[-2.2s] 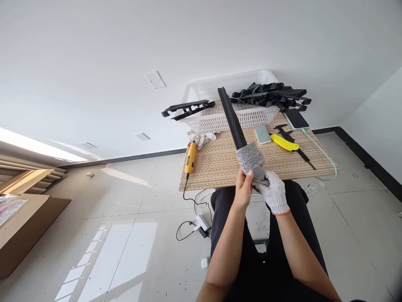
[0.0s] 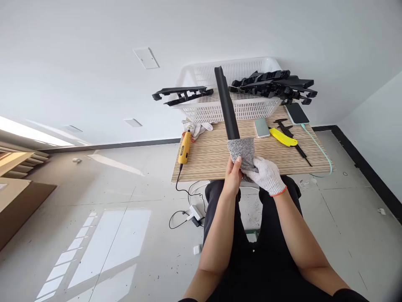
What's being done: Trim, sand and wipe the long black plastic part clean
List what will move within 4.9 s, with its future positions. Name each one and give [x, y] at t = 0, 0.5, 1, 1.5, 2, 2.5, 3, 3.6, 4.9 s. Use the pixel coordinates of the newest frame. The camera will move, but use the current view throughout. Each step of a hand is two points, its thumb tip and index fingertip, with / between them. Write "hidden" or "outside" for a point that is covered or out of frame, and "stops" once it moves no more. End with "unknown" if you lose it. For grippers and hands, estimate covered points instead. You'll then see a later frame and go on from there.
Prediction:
long black plastic part: [230, 119] [235, 119] [231, 117] [224, 110] [233, 107] [237, 99] [233, 107] [227, 117] [234, 125]
gray wiping cloth: [242, 153] [244, 151] [242, 152] [239, 152] [244, 155] [243, 154] [240, 153] [238, 153] [244, 169]
left hand: [240, 156]/[241, 149] [240, 156]/[242, 150] [238, 157]/[240, 148] [240, 159]/[239, 149] [243, 161]/[244, 154] [244, 161]/[244, 158] [240, 159]/[242, 153] [237, 158]/[237, 148] [231, 166]/[233, 160]
right hand: [242, 167]/[246, 163] [240, 167]/[245, 162] [239, 168]/[241, 161] [240, 168]/[241, 162] [241, 169]/[243, 162] [242, 170]/[243, 164] [241, 169]/[242, 163] [239, 169]/[242, 165] [266, 145]/[253, 144]

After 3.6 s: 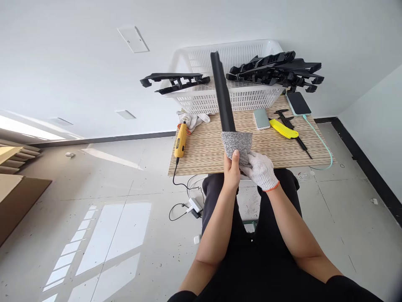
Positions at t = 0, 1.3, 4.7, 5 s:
long black plastic part: [225, 107] [233, 116] [231, 136] [235, 139]
gray wiping cloth: [237, 146] [242, 162] [207, 147] [207, 147]
left hand: [236, 150]/[236, 141] [229, 159]/[232, 153] [245, 159]/[248, 160] [242, 154]/[251, 157]
right hand: [238, 163]/[241, 158] [267, 137]/[253, 137] [285, 133]/[293, 132] [288, 136]/[292, 138]

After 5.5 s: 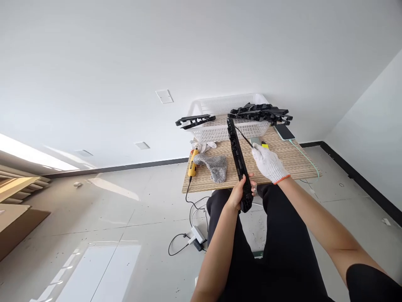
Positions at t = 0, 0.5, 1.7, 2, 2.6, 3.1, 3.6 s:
long black plastic part: [239, 163] [239, 164] [240, 163] [240, 164] [240, 163] [242, 159] [240, 151]
black caliper: [250, 143] [240, 139] [239, 145] [240, 144] [239, 143] [244, 137] [251, 168]
left hand: [246, 173]/[254, 174] [246, 174]/[252, 175] [248, 179]/[259, 187] [245, 182]/[260, 186] [246, 181]/[257, 188] [250, 183]/[253, 180] [249, 183]/[248, 170]
right hand: [253, 149]/[251, 146] [242, 150]/[245, 144] [239, 155]/[241, 145] [240, 153]/[243, 146] [239, 151]/[241, 149] [244, 149]/[248, 142] [253, 181]/[257, 176]

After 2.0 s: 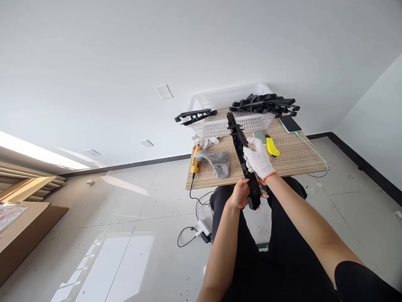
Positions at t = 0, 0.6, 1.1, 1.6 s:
long black plastic part: [243, 159] [243, 158] [245, 155] [242, 146]
black caliper: [242, 139] [241, 138] [246, 131] [255, 164]
left hand: [249, 178]/[265, 182] [250, 177]/[261, 184] [254, 179]/[257, 176] [253, 179]/[251, 166]
right hand: [243, 149]/[246, 141] [241, 147]/[244, 144] [247, 144]/[251, 136] [257, 177]/[262, 172]

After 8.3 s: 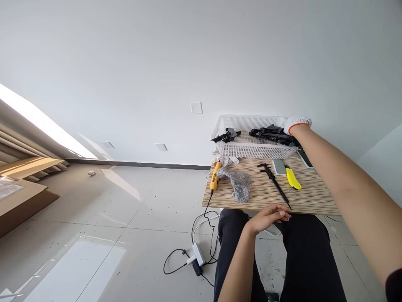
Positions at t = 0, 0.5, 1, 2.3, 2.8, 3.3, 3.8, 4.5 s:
black caliper: [273, 180] [273, 180] [273, 180] [278, 180] [304, 150] [301, 149] stops
long black plastic part: hidden [303, 100] [315, 187] [268, 204] [270, 199] [274, 202] stops
left hand: [286, 213]/[289, 211] [280, 209]/[287, 207] [268, 201]/[288, 206] [274, 210]/[274, 199] [271, 211]/[277, 210] [276, 216]/[282, 215] stops
right hand: [285, 128]/[288, 129] [330, 101]/[330, 102] unknown

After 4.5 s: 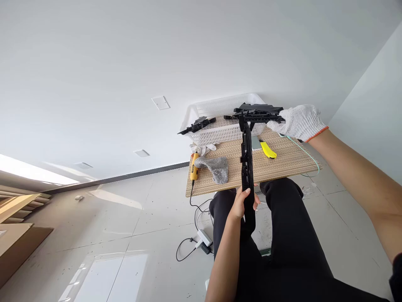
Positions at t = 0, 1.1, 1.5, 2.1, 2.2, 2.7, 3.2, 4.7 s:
black caliper: [260, 119] [262, 119] [262, 119] [263, 118] [262, 119] [258, 142] [258, 145] [256, 147]
right hand: [269, 123]/[282, 120] [265, 126]/[282, 123] [263, 124]/[282, 122] [270, 124]/[282, 125] [272, 125]/[282, 128] [273, 142]/[279, 140] [266, 148]/[281, 144] [268, 149]/[279, 146]

